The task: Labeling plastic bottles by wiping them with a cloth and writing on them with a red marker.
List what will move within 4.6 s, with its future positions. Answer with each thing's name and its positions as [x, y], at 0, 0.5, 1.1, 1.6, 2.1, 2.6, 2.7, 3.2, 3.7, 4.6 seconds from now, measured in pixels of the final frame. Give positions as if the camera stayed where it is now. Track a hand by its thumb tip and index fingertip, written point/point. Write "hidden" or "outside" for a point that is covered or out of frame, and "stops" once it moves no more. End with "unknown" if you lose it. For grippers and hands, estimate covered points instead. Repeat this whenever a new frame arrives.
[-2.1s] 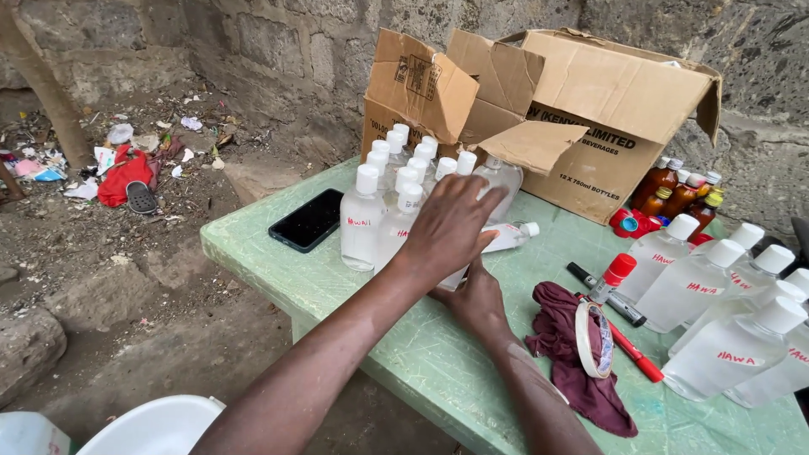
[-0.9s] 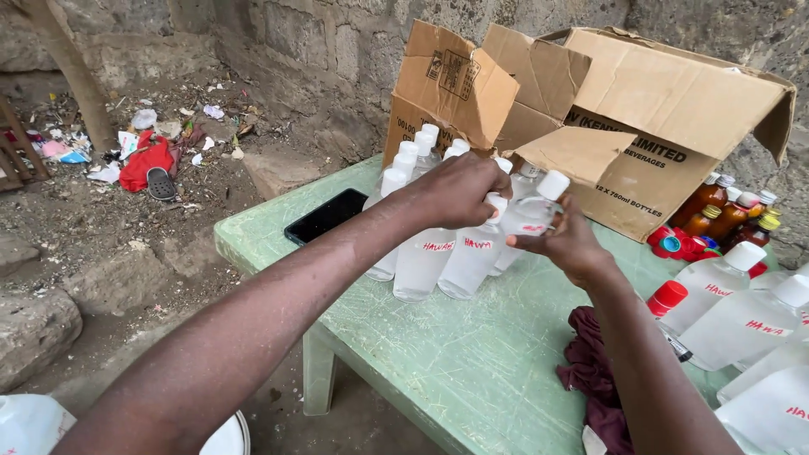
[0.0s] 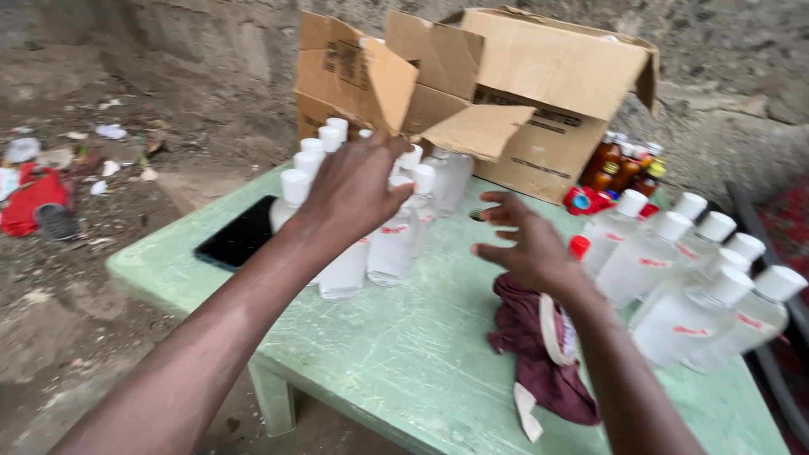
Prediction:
clear plastic bottle with white cap: [673, 293] [678, 300] [554, 249] [503, 240] [487, 234] [492, 238] [489, 240] [521, 262] [508, 239] [532, 265]
maroon cloth: [540, 350] [540, 350] [540, 350] [540, 350] [540, 350] [540, 350] [538, 350] [562, 308] [520, 295] [548, 282]
left hand: [407, 187]/[409, 154] [592, 266]/[584, 248] [556, 251]/[600, 254] [514, 220]/[539, 226] [470, 195]/[528, 220] [461, 190]/[533, 219] [450, 191]/[530, 219] [506, 219]/[517, 219] [482, 201]/[534, 218] [521, 219]/[569, 245]
right hand: [473, 251]/[482, 202] [716, 300]/[732, 274] [595, 199]/[599, 174] [565, 357]/[574, 356] [513, 253]/[519, 249] [518, 240]/[527, 237] [510, 268]/[514, 266] [560, 265]/[573, 250] [509, 291]/[519, 268] [536, 275]/[545, 261]

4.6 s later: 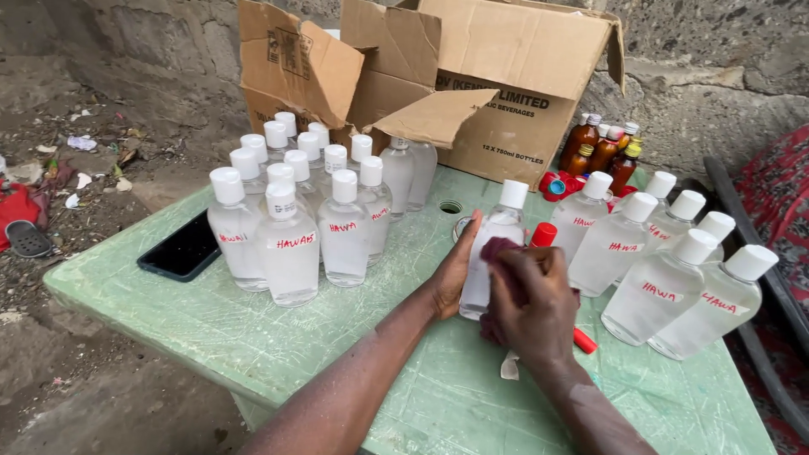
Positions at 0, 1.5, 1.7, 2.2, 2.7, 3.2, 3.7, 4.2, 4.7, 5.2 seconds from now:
clear plastic bottle with white cap: [490, 259] [462, 247] [480, 255] [491, 271] [495, 261] [493, 264] [490, 264] [490, 262] [509, 270] [513, 267]
maroon cloth: [501, 278] [490, 323] [497, 321] [520, 315] [524, 316] [530, 325] [517, 316] [509, 295] [525, 326] [517, 326]
left hand: [476, 212]/[528, 236] [444, 196]/[487, 215] [483, 218]/[501, 238] [520, 281]/[520, 249] [510, 277]/[490, 214] [524, 289]/[504, 227] [514, 275]/[519, 236] [507, 272]/[519, 239] [509, 233]/[534, 221] [514, 242]/[521, 218]
right hand: [492, 270]/[501, 254] [488, 277]/[499, 267] [505, 268]/[515, 259] [537, 249]/[535, 228] [533, 251]/[531, 232] [533, 252]/[532, 233] [523, 256]/[523, 237] [501, 266]/[498, 255] [542, 245]/[536, 241] [548, 251]/[549, 246]

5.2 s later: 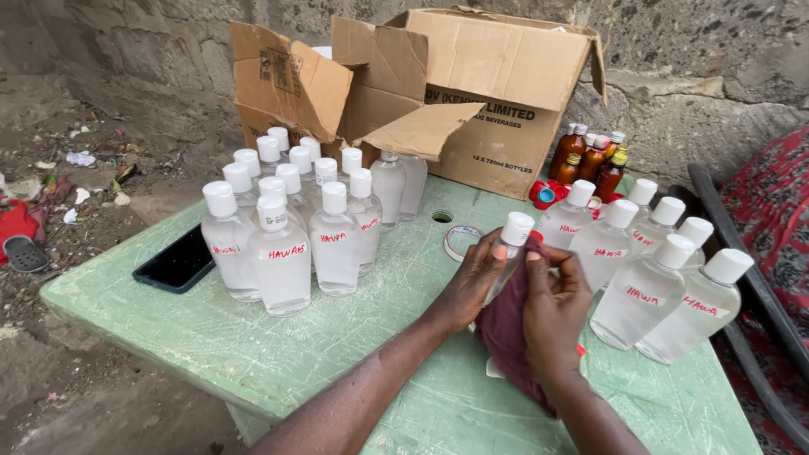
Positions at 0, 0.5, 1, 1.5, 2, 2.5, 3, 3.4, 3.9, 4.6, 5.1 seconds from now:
clear plastic bottle with white cap: [501, 270] [506, 273] [484, 275] [493, 264] [478, 259] [455, 240] stops
maroon cloth: [507, 329] [516, 335] [495, 345] [504, 336] [489, 328] [475, 324] [494, 337] stops
black marker pen: [520, 267] [520, 267] [520, 267] [520, 267] [520, 267] [520, 267] [520, 267] [520, 267] [520, 267] [520, 267] [506, 228]
glue stick with red cap: [535, 238] [535, 238] [535, 238] [535, 238] [535, 238] [535, 238] [535, 238] [514, 203] [496, 174] [489, 178] [489, 178]
left hand: [499, 246]/[508, 223] [511, 254]/[516, 225] [504, 253]/[499, 232] [512, 253]/[506, 250] [507, 234]/[504, 238] [484, 210]/[464, 213] [471, 210]/[463, 213] [453, 206]/[456, 217] [464, 197]/[457, 215] [464, 197]/[456, 221] [462, 198]/[453, 224]
right hand: [535, 255]/[536, 250] [533, 251]/[525, 261] [500, 269]/[488, 275] [517, 254]/[507, 253] [500, 267]/[494, 248] [470, 274]/[477, 270] [537, 241]/[541, 235] [476, 231]/[468, 218] [491, 185]/[498, 178] [504, 242]/[519, 233] [505, 209]/[511, 214]

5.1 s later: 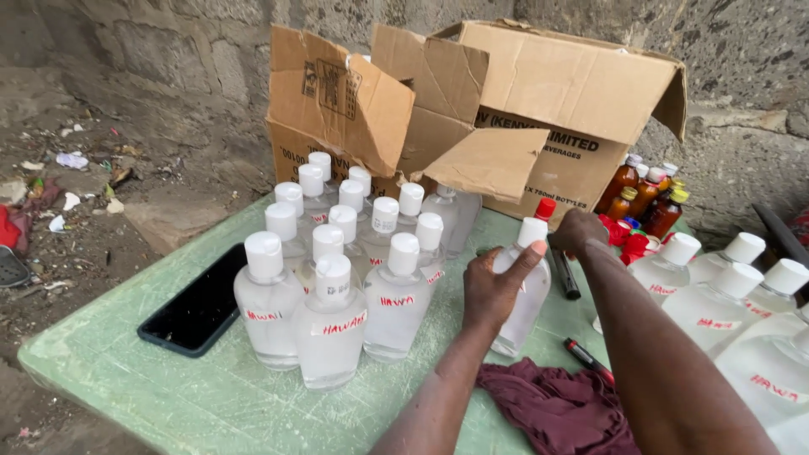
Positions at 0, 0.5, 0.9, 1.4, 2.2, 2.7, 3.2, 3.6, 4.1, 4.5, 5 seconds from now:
clear plastic bottle with white cap: [521, 296] [520, 289] [535, 290] [536, 298] [537, 284] [543, 270] [558, 283] [558, 283] [558, 283] [557, 282] [568, 303]
red marker pen: [589, 361] [589, 361] [633, 392] [678, 378] [695, 249] [786, 242] outside outside outside [748, 319] [680, 330]
red marker cap: [673, 430] [673, 430] [673, 430] [682, 414] [647, 278] [638, 273] [644, 291] [665, 332] [515, 257] [509, 258] [523, 280]
black marker pen: [565, 270] [575, 267] [587, 263] stops
left hand: [543, 248]/[525, 274] [543, 241]/[525, 268] [562, 252]/[541, 271] [558, 308]/[557, 273] [578, 286]/[555, 257] [578, 255]/[527, 209] [658, 301]/[645, 270] [662, 306]/[648, 360] [489, 246]/[507, 246] [558, 260]/[506, 238] [570, 271]/[549, 279]
right hand: [554, 244]/[560, 249] [540, 300]/[556, 253] [588, 334]/[606, 334] [648, 336]/[658, 345] [699, 198]/[689, 200] [731, 208]/[728, 210] [724, 203]/[702, 213] [732, 211]/[767, 265] [765, 219]/[702, 197] [617, 262]/[609, 263] [568, 280]/[583, 260]

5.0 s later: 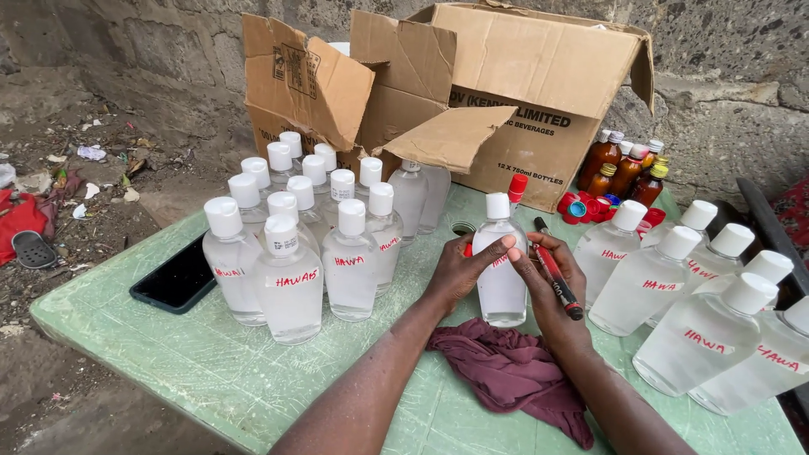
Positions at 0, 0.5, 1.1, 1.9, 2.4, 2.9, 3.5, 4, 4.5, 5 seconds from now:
clear plastic bottle with white cap: [501, 269] [504, 275] [490, 267] [493, 269] [494, 270] [494, 269] [494, 269] [480, 257] [498, 261] [503, 255]
red marker pen: [555, 278] [565, 283] [588, 278] [577, 280] [578, 280] [577, 280] [580, 279] [608, 265] [662, 243] [645, 228]
red marker cap: [468, 250] hidden hidden hidden hidden hidden hidden hidden hidden [486, 239]
left hand: [514, 242]/[499, 252] [539, 269]/[523, 247] [500, 243]/[508, 239] [497, 219]/[503, 246] [500, 221]/[502, 246] [499, 221]/[504, 246] [499, 221]/[502, 249] [493, 218]/[488, 230] [524, 238]/[518, 241] [466, 208]/[497, 180]
right hand: [514, 251]/[533, 233] [530, 242]/[528, 243] [539, 254]/[532, 245] [519, 255]/[525, 257] [519, 259]/[525, 261] [518, 256]/[523, 258] [521, 257]/[527, 260] [548, 242]/[551, 242] [592, 203]/[605, 210] [596, 204]/[605, 229]

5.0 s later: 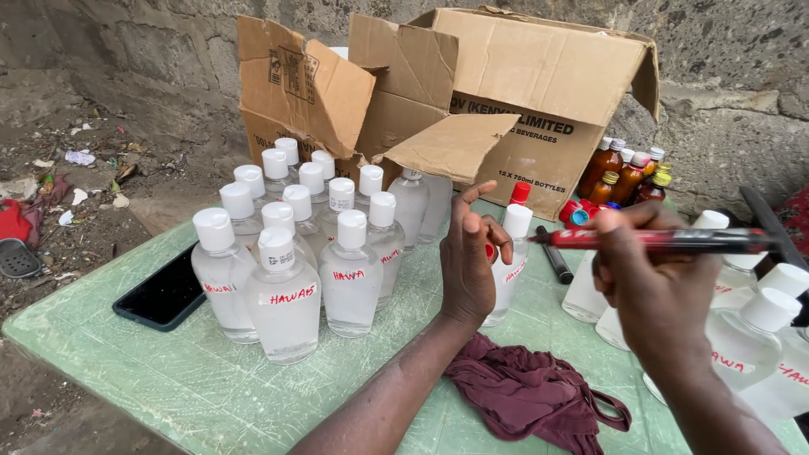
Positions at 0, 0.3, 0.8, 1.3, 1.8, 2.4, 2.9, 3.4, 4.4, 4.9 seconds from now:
clear plastic bottle with white cap: [503, 272] [503, 272] [503, 272] [503, 272] [503, 272] [466, 258] [424, 231] [415, 231] stops
clear plastic bottle with white cap: [588, 288] [588, 288] [588, 288] [588, 288] [588, 288] [588, 288] [588, 288] [588, 288] [588, 288] [686, 283]
red marker pen: [657, 240] [609, 255] [586, 277] [581, 261] [651, 406] [634, 386] [622, 371] [534, 252] [512, 319] [512, 319]
red marker cap: [489, 252] [508, 258] hidden hidden hidden hidden hidden hidden [469, 288] [469, 288]
left hand: [469, 220]/[498, 188] [484, 230]/[512, 186] [522, 246]/[554, 232] [532, 235]/[538, 292] [653, 385]/[613, 388] [655, 400]/[646, 395] [635, 365]/[614, 386] [513, 243]/[511, 287] [574, 280]/[550, 235] [600, 268]/[591, 231]
right hand: [606, 214]/[615, 240] [555, 235]/[559, 250] [529, 264]/[540, 279] [528, 257]/[529, 266] [567, 282]/[561, 232] [485, 304]/[479, 283] [423, 281]/[423, 261] [528, 316]/[523, 313] [492, 413]/[505, 363] [498, 412]/[508, 360]

